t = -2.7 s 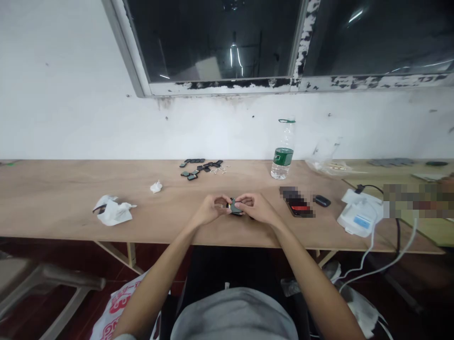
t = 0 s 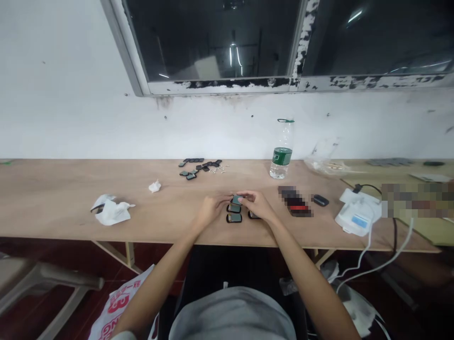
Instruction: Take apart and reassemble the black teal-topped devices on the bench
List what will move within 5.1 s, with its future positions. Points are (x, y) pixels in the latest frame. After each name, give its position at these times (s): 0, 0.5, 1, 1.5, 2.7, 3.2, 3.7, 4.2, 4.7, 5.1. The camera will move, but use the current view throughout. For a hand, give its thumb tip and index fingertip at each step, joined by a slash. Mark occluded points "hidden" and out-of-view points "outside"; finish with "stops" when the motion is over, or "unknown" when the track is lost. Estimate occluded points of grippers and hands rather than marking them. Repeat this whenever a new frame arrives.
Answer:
black teal-topped device: (253, 215) (253, 215) (253, 215) (253, 215) (253, 215) (253, 215) (253, 215) (255, 215) (249, 212) (242, 204)
left hand: (229, 201)/(234, 199) (230, 206)/(230, 200) (235, 210)/(239, 209) (238, 218)/(241, 214) (219, 205)/(217, 210) (220, 206)/(217, 209) (219, 206)/(217, 209) (220, 206)/(218, 209) (225, 203)/(223, 206) (237, 208)/(241, 198)
right hand: (237, 199)/(235, 194) (236, 204)/(233, 199) (243, 197)/(242, 197) (241, 203)/(236, 206) (260, 203)/(257, 201) (257, 202)/(253, 200) (256, 203)/(256, 202) (260, 218)/(263, 215) (251, 213)/(255, 212) (243, 204)/(243, 203)

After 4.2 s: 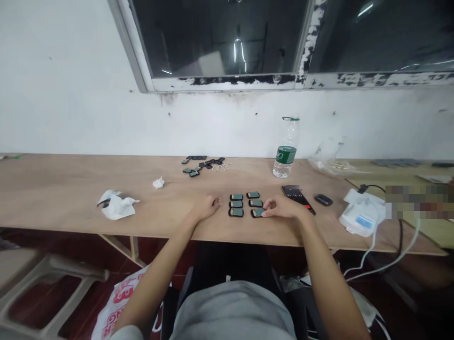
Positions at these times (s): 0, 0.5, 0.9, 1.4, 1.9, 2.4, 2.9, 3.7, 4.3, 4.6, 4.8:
black teal-topped device: (258, 212) (252, 210) (245, 201) (243, 200) (245, 197) (246, 198) (254, 205) (254, 212) stops
black teal-topped device: (256, 203) (256, 203) (256, 203) (256, 203) (256, 203) (256, 203) (256, 203) (256, 203) (254, 200) (251, 194) (244, 197)
left hand: (222, 203)/(221, 206) (227, 200)/(225, 203) (240, 205)/(244, 196) (237, 203)/(240, 197) (229, 201)/(242, 192) (236, 202)/(243, 193) (224, 195)/(227, 197) (221, 205)/(224, 198) (221, 203)/(223, 199) (224, 196)/(226, 195) (231, 197)/(237, 194)
right hand: (262, 216)/(265, 213) (254, 211)/(257, 210) (246, 202)/(246, 200) (244, 201)/(240, 196) (244, 198)/(240, 195) (243, 197)/(242, 195) (255, 205)/(255, 202) (259, 200)/(258, 199) (255, 200)/(260, 199) (252, 195)/(252, 192) (246, 198)/(245, 195)

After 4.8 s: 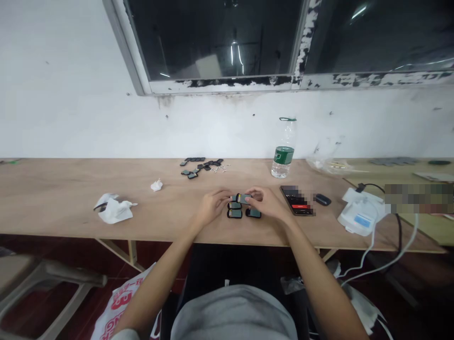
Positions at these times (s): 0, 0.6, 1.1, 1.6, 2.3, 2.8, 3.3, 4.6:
black teal-topped device: (235, 213) (235, 213) (235, 213) (235, 213) (235, 213) (235, 213) (237, 219) (240, 202)
black teal-topped device: (243, 198) (242, 200) (242, 200) (252, 197) (253, 204) hidden hidden hidden
left hand: (230, 198)/(235, 195) (229, 201)/(241, 197) (233, 204)/(240, 197) (218, 192)/(221, 194) (217, 207)/(220, 201) (220, 205)/(219, 199) (219, 203)/(219, 199) (227, 203)/(237, 199)
right hand: (245, 199)/(244, 196) (242, 200)/(241, 197) (242, 200)/(242, 197) (254, 197)/(253, 195) (257, 202)/(256, 201) (238, 215)/(235, 214) (238, 220)/(240, 218) (238, 203)/(237, 199)

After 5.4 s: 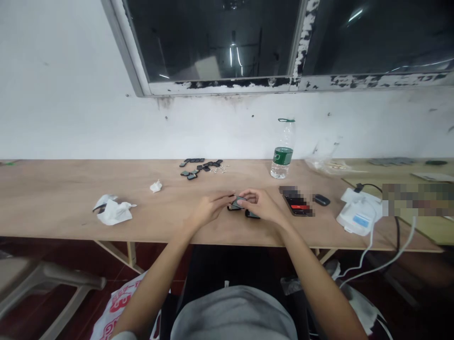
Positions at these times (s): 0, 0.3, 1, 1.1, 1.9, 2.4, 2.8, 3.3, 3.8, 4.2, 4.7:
black teal-topped device: (239, 202) (236, 209) (235, 219) stops
left hand: (227, 204)/(237, 198) (218, 194)/(223, 193) (214, 207)/(220, 201) (214, 207)/(220, 200) (212, 206)/(218, 198) (214, 204)/(219, 198) (213, 204)/(219, 199) (214, 199)/(219, 198) (226, 202)/(233, 200) (222, 202)/(233, 200) (227, 204)/(233, 200)
right hand: (237, 202)/(238, 199) (236, 208)/(235, 207) (239, 208)/(233, 209) (240, 207)/(232, 206) (240, 209)/(236, 206) (240, 210)/(233, 203) (240, 206)/(234, 203) (238, 204)/(234, 200) stops

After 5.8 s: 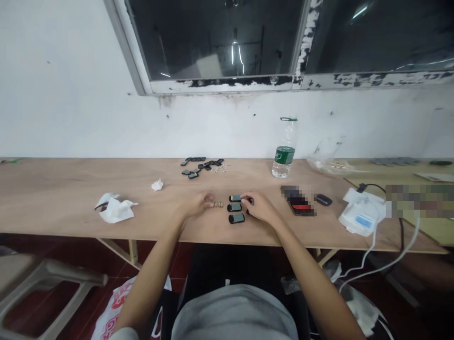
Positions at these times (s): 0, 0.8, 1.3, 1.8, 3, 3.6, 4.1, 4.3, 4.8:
black teal-topped device: hidden (264, 198) (250, 191) (242, 199) (263, 193) (258, 197) (255, 197) (253, 196) hidden
left hand: (213, 203)/(214, 198) (208, 197)/(214, 196) (221, 197)/(226, 198) (230, 202)/(240, 196) (211, 196)/(216, 191) (208, 207)/(212, 198) (205, 208)/(209, 198) (204, 207)/(209, 199) (202, 202)/(208, 196)
right hand: (245, 200)/(239, 199) (264, 201)/(262, 197) (251, 195)/(248, 188) (240, 201)/(236, 193) (264, 192)/(262, 189) (261, 197)/(256, 195) (260, 198)/(253, 196) (255, 194)/(248, 192) (237, 203)/(239, 200)

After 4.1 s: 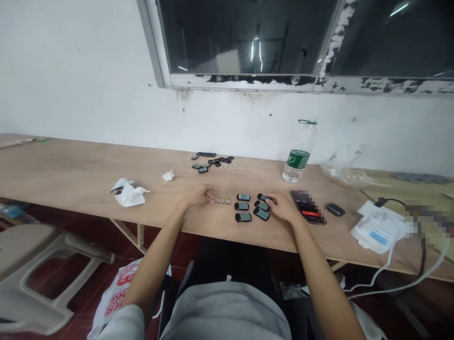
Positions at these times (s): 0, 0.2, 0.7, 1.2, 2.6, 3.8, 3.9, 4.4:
left hand: (212, 202)/(217, 193) (211, 201)/(216, 194) (210, 197)/(216, 191) (236, 196)/(245, 192) (234, 197)/(243, 192) (217, 189)/(219, 186) (212, 195)/(215, 189) (214, 202)/(219, 194)
right hand: (268, 199)/(261, 196) (263, 195)/(256, 192) (244, 201)/(246, 198) (245, 194)/(245, 191) (246, 194)/(246, 191) (252, 195)/(252, 194) (251, 195)/(251, 194) (251, 195)/(248, 190)

